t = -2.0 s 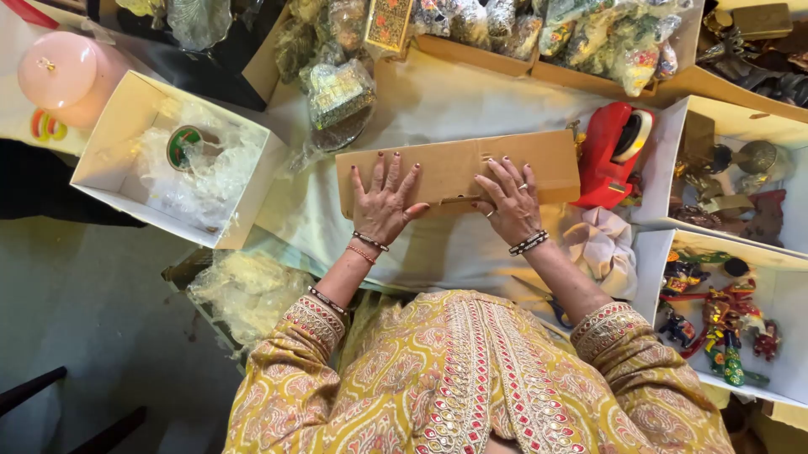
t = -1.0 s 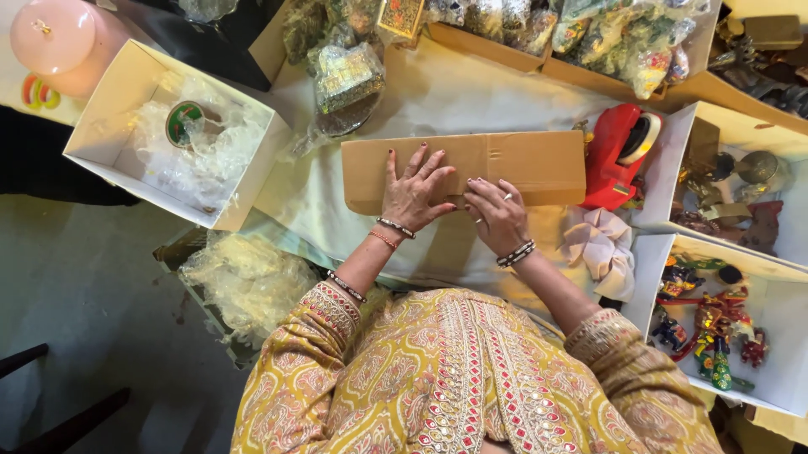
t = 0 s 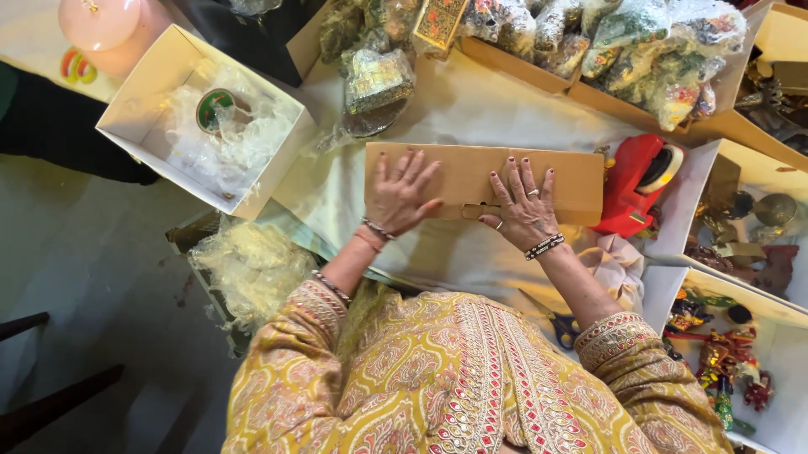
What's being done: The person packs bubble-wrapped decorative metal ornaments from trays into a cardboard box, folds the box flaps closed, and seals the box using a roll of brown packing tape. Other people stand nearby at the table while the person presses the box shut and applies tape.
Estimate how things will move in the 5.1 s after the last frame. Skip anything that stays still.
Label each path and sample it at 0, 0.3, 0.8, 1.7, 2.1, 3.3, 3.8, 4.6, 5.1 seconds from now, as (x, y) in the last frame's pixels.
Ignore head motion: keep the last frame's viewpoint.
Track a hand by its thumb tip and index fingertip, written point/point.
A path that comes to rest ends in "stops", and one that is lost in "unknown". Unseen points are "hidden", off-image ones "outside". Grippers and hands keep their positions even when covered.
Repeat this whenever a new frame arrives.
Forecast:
left hand: (441, 201)/(435, 161) (418, 221)/(425, 171) (422, 220)/(430, 177) (448, 225)/(452, 180) (443, 220)/(455, 176) (449, 222)/(456, 178) (454, 220)/(464, 174) (452, 224)/(457, 162) (454, 217)/(459, 160)
right hand: (481, 223)/(494, 173) (482, 224)/(495, 174) (484, 224)/(497, 177) (479, 224)/(494, 182) (480, 226)/(497, 181) (532, 223)/(546, 187) (526, 223)/(532, 158) (525, 219)/(531, 168) (532, 224)/(539, 161)

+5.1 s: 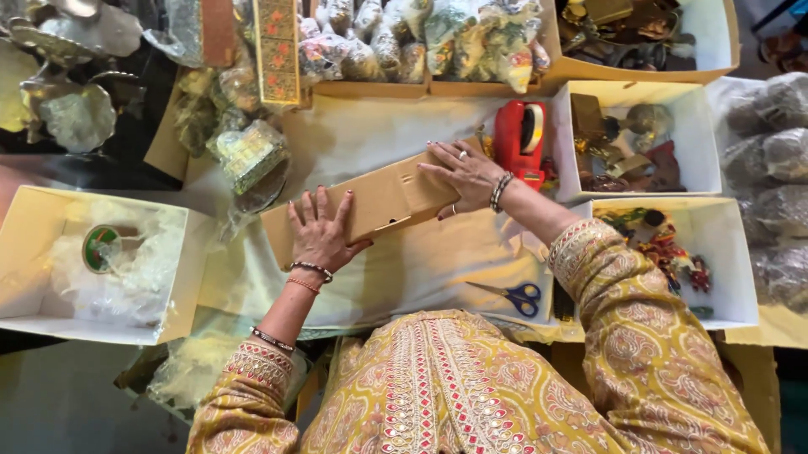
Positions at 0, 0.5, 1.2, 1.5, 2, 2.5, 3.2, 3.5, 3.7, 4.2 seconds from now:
long narrow brown cardboard box: (379, 202) (375, 201) (374, 200) (379, 201) (384, 199) (391, 199) (396, 197) (398, 194) (394, 195) (390, 199)
left hand: (369, 244)/(349, 191) (368, 244)/(346, 191) (335, 256)/(310, 199) (335, 256)/(310, 201) (342, 256)/(317, 201) (377, 244)/(346, 188) (366, 254)/(354, 197) (361, 250)/(351, 196) stops
right hand: (441, 221)/(421, 162) (451, 215)/(427, 153) (449, 210)/(429, 152) (449, 211)/(430, 157) (425, 222)/(410, 160) (426, 222)/(412, 163) (422, 221)/(400, 170) (415, 231)/(401, 169) (445, 221)/(429, 152) (454, 211)/(445, 150)

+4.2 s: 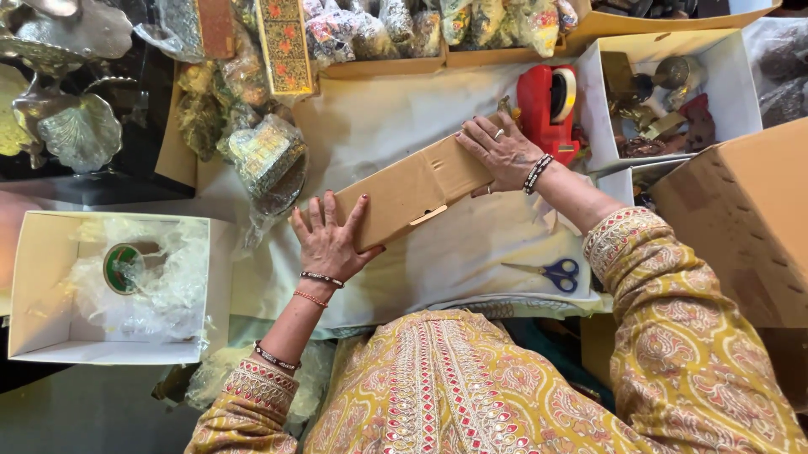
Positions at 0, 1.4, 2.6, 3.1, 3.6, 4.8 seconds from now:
long narrow brown cardboard box: (409, 192) (399, 187) (399, 185) (401, 188) (407, 198) (392, 240)
left hand: (382, 249)/(364, 195) (400, 233)/(374, 178) (396, 228)/(369, 175) (399, 230)/(374, 177) (401, 243)/(384, 187) (278, 219)/(291, 217)
right hand: (476, 197)/(461, 134) (476, 189)/(477, 134) (449, 204)/(423, 136) (451, 205)/(431, 142) (461, 219)/(444, 149) (454, 274)/(457, 210)

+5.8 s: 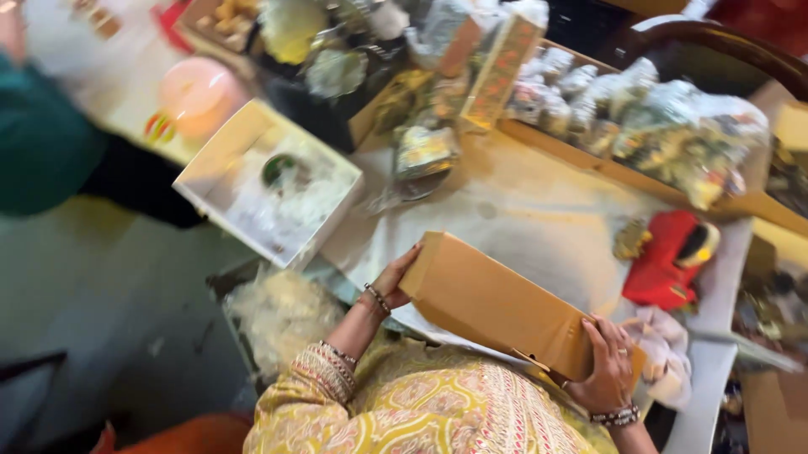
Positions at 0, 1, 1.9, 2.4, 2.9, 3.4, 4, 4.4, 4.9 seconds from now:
long narrow brown cardboard box: (511, 309) (500, 324) (331, 242) (298, 183) (288, 173) (269, 177) (275, 174) (269, 179) (273, 172)
left hand: (414, 246)/(435, 239) (385, 316)/(405, 311) (220, 300)/(227, 282) (175, 214)/(194, 199) (128, 228)/(150, 204) (253, 209)/(215, 176) (262, 214)/(249, 188) (260, 208)/(248, 217) (277, 210)/(269, 211)
right hand: (555, 368)/(585, 321) (557, 365)/(554, 307) (393, 252)/(339, 204) (349, 209)/(305, 153) (339, 205)/(312, 141) (339, 196)/(314, 145) (356, 190)/(318, 151) (345, 178)/(312, 145) (351, 190)/(315, 155)

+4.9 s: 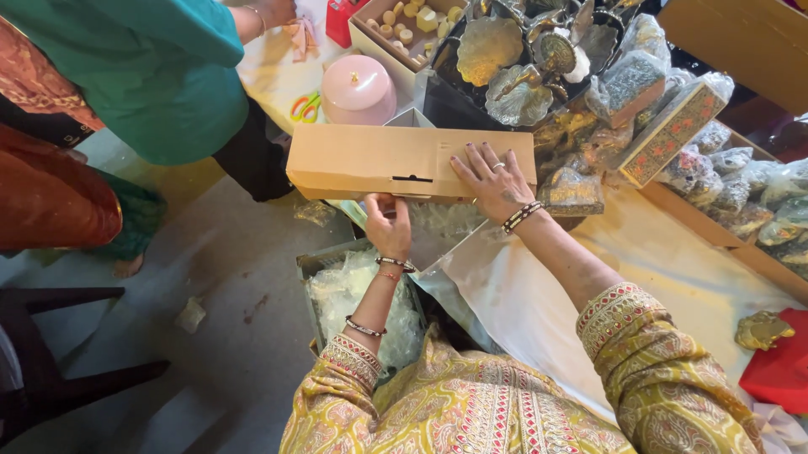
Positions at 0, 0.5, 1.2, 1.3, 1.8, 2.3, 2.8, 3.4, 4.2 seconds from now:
left hand: (402, 196)/(393, 196) (399, 197)/(390, 200) (404, 196)/(390, 192) (402, 196)/(389, 192) (404, 195)/(402, 184) (406, 194)/(401, 186) (408, 203)/(402, 192) (397, 178)/(400, 170) (394, 194)/(398, 183)
right hand: (471, 197)/(454, 157) (473, 193)/(454, 150) (471, 194)/(439, 165) (470, 191)/(438, 164) (452, 178)/(422, 157) (431, 194)/(418, 177) (426, 192)/(418, 176) (425, 190)/(422, 180) (430, 209)/(423, 193)

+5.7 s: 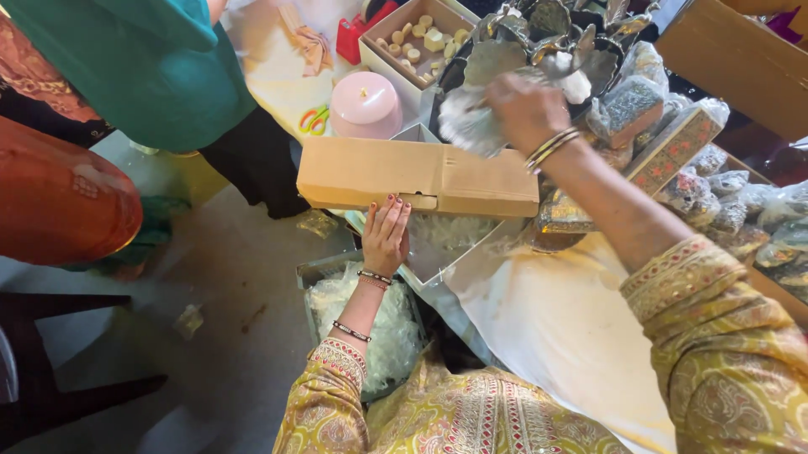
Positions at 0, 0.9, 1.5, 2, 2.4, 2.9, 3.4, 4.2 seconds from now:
silver leaf-shaped dish with bird ornament: (477, 117) (422, 165) (437, 164) stops
large open brown cardboard carton: hidden hidden hidden outside outside outside outside (758, 416)
left hand: (401, 225)/(407, 203) (394, 251)/(396, 228) (436, 286)/(447, 266) (516, 347)/(525, 320) (522, 354)/(526, 325) (516, 348)/(519, 324) (509, 339)/(513, 314) (715, 373)/(749, 355)
right hand: (507, 107)/(498, 98) (429, 175)/(420, 134) (553, 315)/(557, 301) outside outside outside outside outside

